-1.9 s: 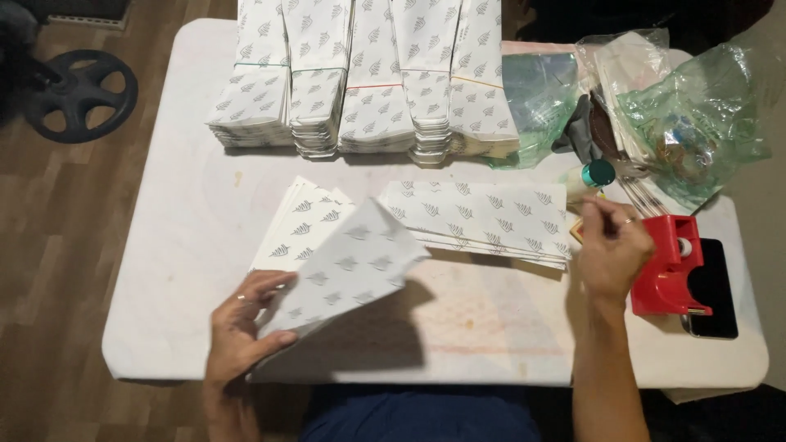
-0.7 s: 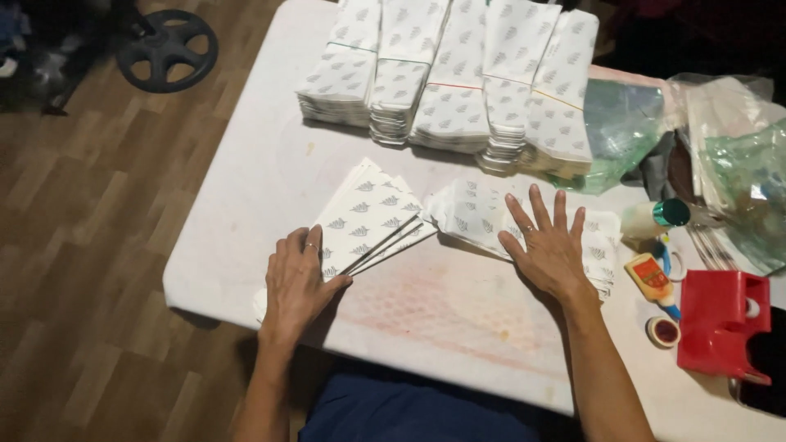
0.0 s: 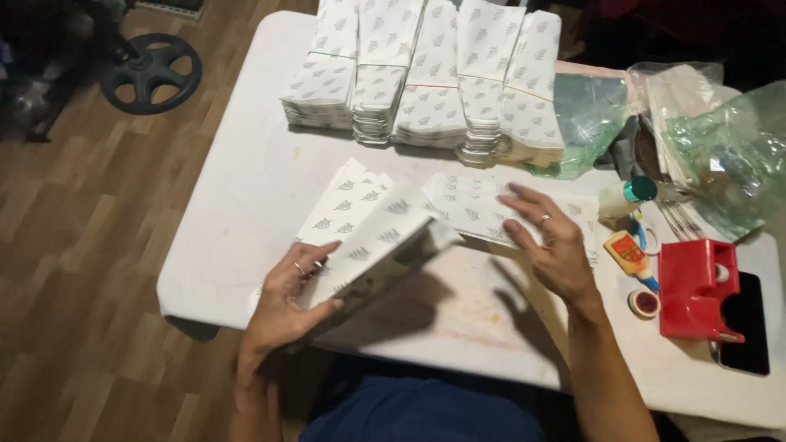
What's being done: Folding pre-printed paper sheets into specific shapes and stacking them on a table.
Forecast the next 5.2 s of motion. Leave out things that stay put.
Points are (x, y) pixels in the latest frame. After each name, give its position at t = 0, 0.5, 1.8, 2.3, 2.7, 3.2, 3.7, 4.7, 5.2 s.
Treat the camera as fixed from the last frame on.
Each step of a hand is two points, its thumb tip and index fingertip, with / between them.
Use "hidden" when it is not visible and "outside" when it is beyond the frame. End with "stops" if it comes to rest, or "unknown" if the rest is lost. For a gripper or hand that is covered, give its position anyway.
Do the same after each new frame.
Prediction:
bunch of leaf-print paper sheets: (366, 255) (443, 279) (447, 279) (452, 272) (339, 242) (447, 276) (429, 271) (452, 274) (427, 266)
folded leaf-print paper sheet: hidden hidden hidden hidden (533, 209) (521, 197) (521, 197) hidden hidden
folded leaf-print paper sheet: hidden hidden hidden hidden hidden hidden (545, 245) (517, 207) (517, 207)
left hand: (343, 305)/(338, 242) (406, 321)/(405, 258) (405, 311)/(409, 258) (410, 309)/(412, 251) (304, 281)/(292, 232) (406, 307)/(408, 254) (388, 303)/(390, 247) (409, 314)/(409, 253) (385, 308)/(382, 243)
right hand: (503, 225)/(496, 197) (508, 266)/(506, 254) (516, 259)/(518, 251) (527, 259)/(527, 248) (609, 222)/(612, 217) (508, 262)/(509, 253) (569, 236)/(568, 229) (521, 257)/(522, 249) (517, 247)/(518, 225)

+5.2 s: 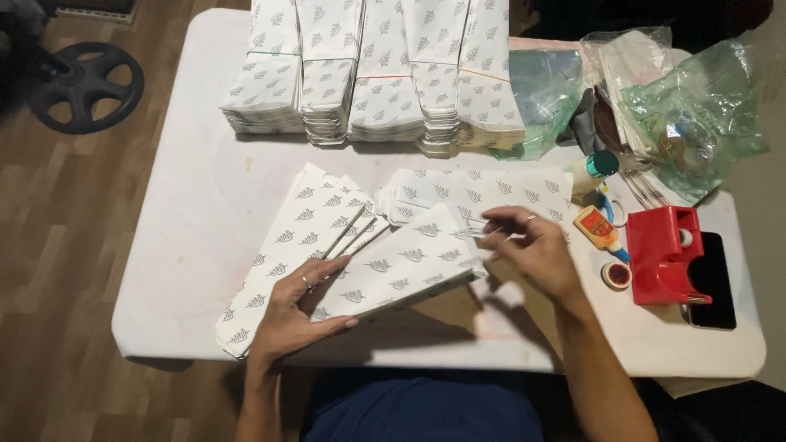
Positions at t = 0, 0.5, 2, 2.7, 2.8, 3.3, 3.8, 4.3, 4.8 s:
bunch of leaf-print paper sheets: (395, 270) (301, 254) (340, 255) (430, 273) (409, 279) (338, 262) (448, 254) (476, 204) (476, 204)
folded leaf-print paper sheet: hidden hidden hidden hidden (511, 246) (480, 196) (480, 196) hidden hidden
left hand: (356, 320)/(345, 253) (277, 314)/(252, 255) (307, 308)/(288, 256) (384, 322)/(379, 258) (376, 320)/(370, 259) (299, 314)/(278, 260) (334, 308)/(325, 259) (318, 282)/(279, 241) (306, 287)/(261, 237)
right hand: (485, 237)/(484, 215) (560, 194)/(562, 189) (596, 201)/(611, 186) (494, 251)/(501, 230) (514, 236)/(519, 227) (595, 199)/(595, 185) (545, 240)/(528, 222) (554, 184)/(548, 167) (442, 226)/(453, 186)

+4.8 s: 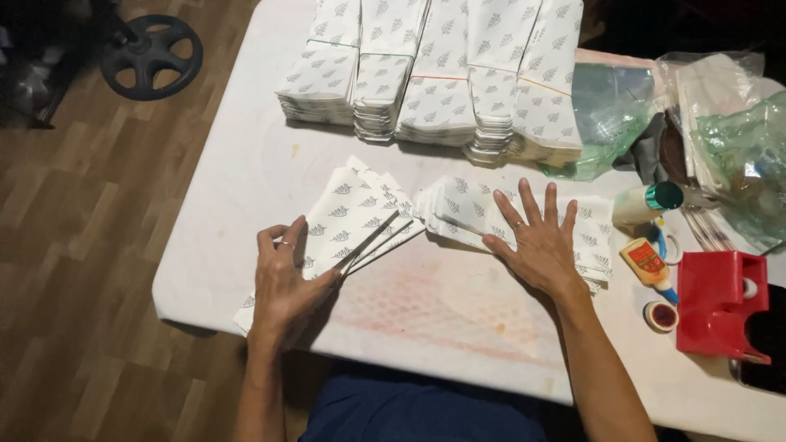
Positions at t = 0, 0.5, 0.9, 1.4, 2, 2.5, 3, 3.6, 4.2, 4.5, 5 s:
bunch of leaf-print paper sheets: (341, 227) (396, 270) (473, 340) (417, 336) (451, 345) (466, 357) (331, 318) (441, 359) (381, 342) (327, 319) (458, 362)
stack of folded leaf-print sheets: hidden hidden hidden (597, 421) outside stops
folded leaf-print paper sheet: hidden hidden hidden hidden hidden hidden (503, 309) (523, 320) hidden hidden hidden
folded leaf-print paper sheet: hidden hidden hidden hidden hidden hidden hidden hidden (523, 344) (516, 321) (516, 321)
left hand: (338, 277)/(302, 222) (369, 321)/(361, 258) (436, 374)/(448, 316) (371, 372)/(377, 317) (404, 386)/(413, 330) (420, 402)/(428, 340) (286, 368)/(281, 312) (387, 389)/(395, 336) (339, 376)/(344, 323) (284, 366)/(275, 312) (404, 405)/(412, 346)
right hand: (482, 236)/(498, 196) (536, 247)/(520, 232) (526, 333)/(528, 324) (584, 349)/(576, 338) (520, 364)/(514, 338) (522, 356)/(527, 341) (581, 344)/(587, 335) (536, 357)/(536, 346) (582, 350)/(588, 346) (608, 345)/(603, 337) (525, 364)/(523, 354)

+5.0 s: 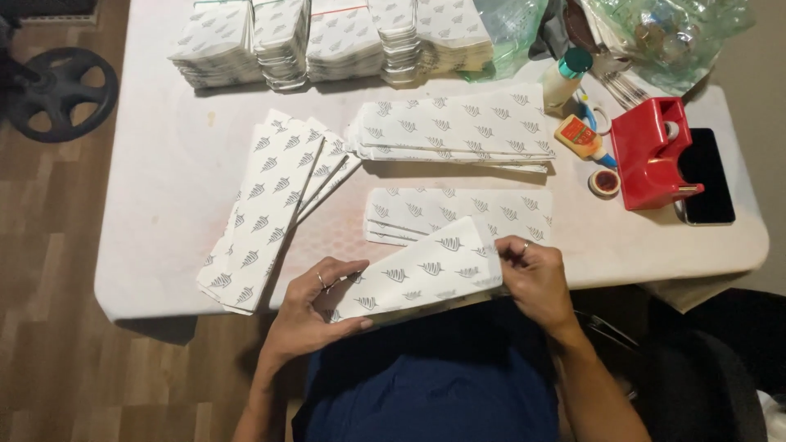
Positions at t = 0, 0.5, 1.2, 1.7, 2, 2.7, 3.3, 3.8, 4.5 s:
bunch of leaf-print paper sheets: (418, 273) (280, 266) (413, 279) (275, 267) (342, 273) (401, 286) (350, 273) (414, 285) (301, 275)
folded leaf-print paper sheet: hidden hidden hidden (478, 217) (462, 220) (462, 220) hidden hidden hidden
left hand: (372, 323)/(365, 265) (245, 322)/(224, 269) (373, 328)/(363, 268) (240, 324)/(217, 272) (302, 323)/(288, 271) (350, 329)/(343, 272) (304, 325)/(293, 273) (366, 333)/(358, 273) (257, 334)/(237, 281)
right hand: (484, 259)/(480, 251) (542, 226)/(553, 214) (484, 260)/(482, 249) (571, 223)/(558, 226) (563, 223)/(560, 217) (517, 244)/(513, 237) (570, 218)/(568, 216) (498, 252)/(490, 246) (590, 206)/(586, 191)

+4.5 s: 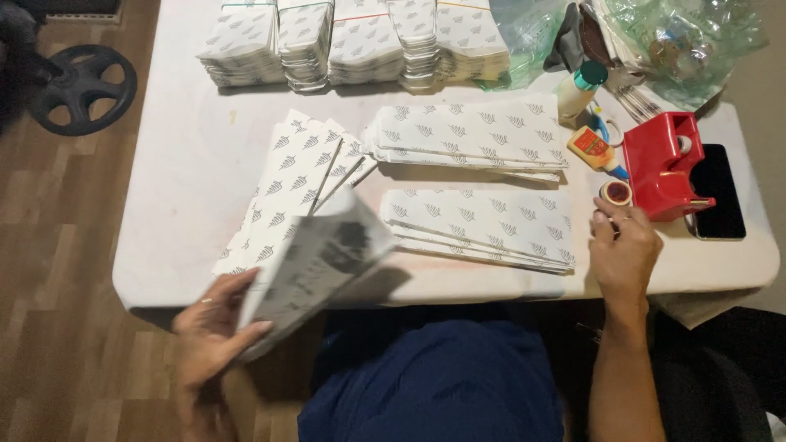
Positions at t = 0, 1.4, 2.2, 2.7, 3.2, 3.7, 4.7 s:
bunch of leaf-print paper sheets: (317, 270) (402, 276) (435, 273) hidden hidden hidden hidden
stack of folded leaf-print sheets: (479, 226) (479, 226) (479, 226) (500, 217) (460, 222) (460, 226) (455, 226)
left hand: (272, 325)/(255, 272) (337, 332)/(327, 271) (396, 310)/(397, 248) (444, 279)/(441, 196) (425, 258)/(448, 193) (461, 250)/(455, 206) (404, 240)/(408, 216)
right hand: (603, 214)/(599, 200) (518, 232)/(519, 226) (516, 252)/(515, 246) (574, 213)/(579, 190) (499, 269)/(473, 193) (464, 250)/(462, 206) (504, 261)/(509, 205)

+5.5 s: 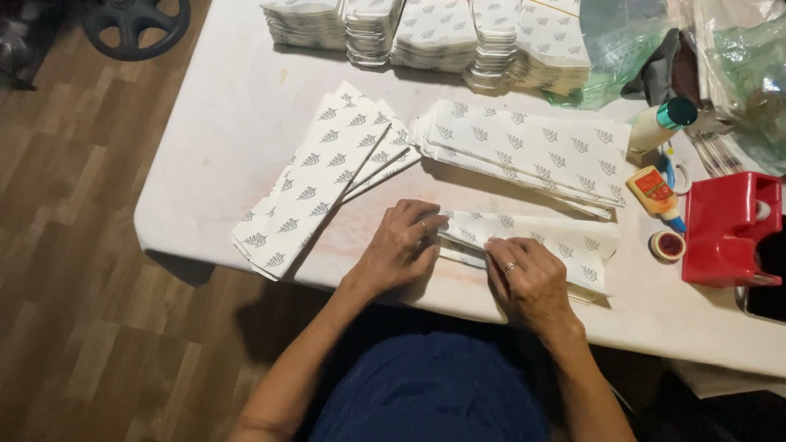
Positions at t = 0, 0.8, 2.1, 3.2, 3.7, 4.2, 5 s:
stack of folded leaf-print sheets: (516, 248) (513, 248) (506, 248) (553, 263) stops
bunch of leaf-print paper sheets: (313, 182) (313, 182) (313, 182) (323, 158) (419, 209) (458, 240) (472, 290)
left hand: (435, 249)/(446, 220) (427, 256)/(432, 247) (460, 257)/(471, 216) (311, 203)/(269, 139) (382, 263)/(357, 185) (414, 290)/(404, 211) (413, 324)/(430, 258)
right hand: (485, 254)/(485, 247) (482, 262)/(480, 256) (488, 263)/(493, 221) outside unknown

